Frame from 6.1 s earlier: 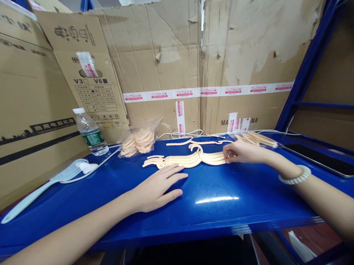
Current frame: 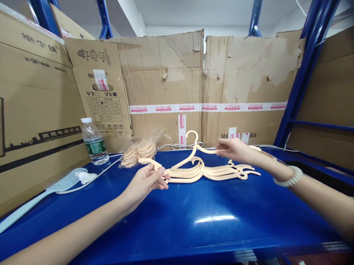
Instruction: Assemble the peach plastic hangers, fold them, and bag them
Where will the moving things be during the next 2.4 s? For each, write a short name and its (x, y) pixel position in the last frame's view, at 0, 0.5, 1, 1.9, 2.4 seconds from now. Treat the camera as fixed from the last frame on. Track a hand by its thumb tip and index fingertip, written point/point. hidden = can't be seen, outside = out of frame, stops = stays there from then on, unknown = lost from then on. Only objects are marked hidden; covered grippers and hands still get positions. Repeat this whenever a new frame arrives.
peach plastic folding hanger: (196, 147) (207, 163) (209, 164) (205, 168) (203, 157)
left hand: (168, 168)/(163, 174) (169, 174)/(164, 174) (169, 177)/(166, 177) (167, 177)/(161, 179) (166, 173)/(161, 174)
right hand: (217, 153)/(219, 153) (225, 169)/(223, 169) (225, 170)/(223, 169) (222, 175)/(220, 177) (220, 174)/(218, 172)

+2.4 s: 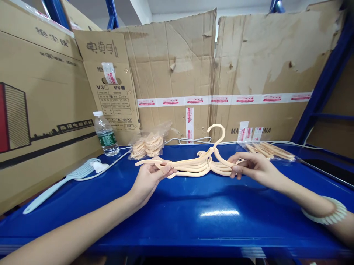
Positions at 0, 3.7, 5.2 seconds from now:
peach plastic folding hanger: (212, 150) (204, 160) (205, 160)
stack of peach plastic hangers: (209, 164) (205, 154) (205, 154)
left hand: (174, 165)/(169, 166) outside unknown
right hand: (231, 168)/(228, 167) (230, 157)/(225, 155) (233, 167)/(231, 167)

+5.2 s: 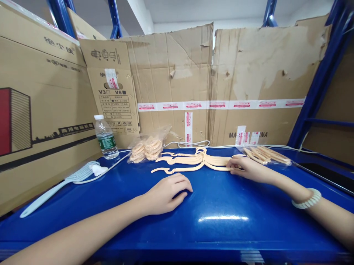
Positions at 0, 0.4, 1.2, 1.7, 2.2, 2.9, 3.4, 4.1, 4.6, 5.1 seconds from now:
peach plastic folding hanger: (204, 163) (204, 163) (203, 156) (206, 150) (200, 158) (198, 159) (197, 158) (198, 182) stops
right hand: (230, 170)/(229, 171) (230, 170)/(229, 171) (228, 170)/(232, 169) (228, 166)/(234, 165) (226, 174)/(228, 172) (230, 163)/(224, 164) (227, 162)/(222, 154) (214, 184)/(208, 178) (218, 202)/(199, 180) (217, 201)/(200, 177)

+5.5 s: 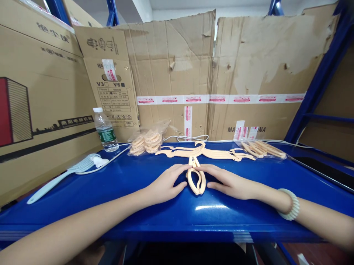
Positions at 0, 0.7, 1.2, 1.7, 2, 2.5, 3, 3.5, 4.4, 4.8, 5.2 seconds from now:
peach plastic folding hanger: hidden hidden hidden hidden hidden hidden hidden (202, 152) (199, 149) (195, 151) (195, 149)
left hand: (186, 183)/(196, 167) (186, 180)/(193, 171) (183, 179)/(190, 169) (180, 173)/(181, 173) (183, 176)/(177, 176) (180, 172)/(181, 170) (177, 173)/(182, 171) (178, 173)/(182, 171) (180, 166)/(177, 151) (181, 165)/(182, 160) (182, 164)/(182, 160)
right hand: (209, 186)/(195, 168) (209, 181)/(196, 175) (209, 185)/(196, 174) (223, 178)/(228, 178) (221, 181)/(232, 180) (222, 165)/(227, 172) (225, 159)/(223, 157) (223, 158)/(226, 160) (225, 158)/(222, 156) (223, 159)/(217, 158) (230, 152)/(226, 153)

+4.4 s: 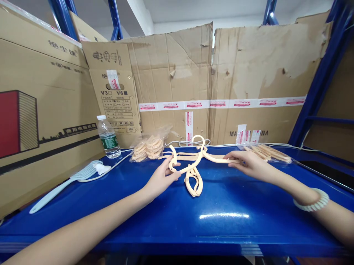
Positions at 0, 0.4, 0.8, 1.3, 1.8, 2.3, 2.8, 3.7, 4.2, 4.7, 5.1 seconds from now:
peach plastic folding hanger: (201, 155) (197, 156) (197, 155) (198, 156) (202, 165) (203, 183) (201, 180) (207, 183) (213, 179) (207, 180) (206, 179)
left hand: (183, 172)/(179, 157) (183, 172)/(184, 166) (184, 171)/(184, 166) (185, 172)/(185, 166) (182, 168)/(178, 158) (192, 181)/(189, 175) (190, 181)/(185, 175) (195, 191)/(200, 176) (195, 205)/(206, 192) (192, 204)/(200, 196) (191, 202)/(198, 192)
right hand: (228, 163)/(225, 162) (226, 165)/(220, 163) (233, 157)/(229, 159) (227, 162)/(220, 153) (228, 160)/(219, 159) (220, 177)/(219, 171) (219, 192)/(202, 176) (224, 198)/(205, 182) (218, 185)/(207, 174) (214, 187)/(202, 174) (215, 186)/(205, 174)

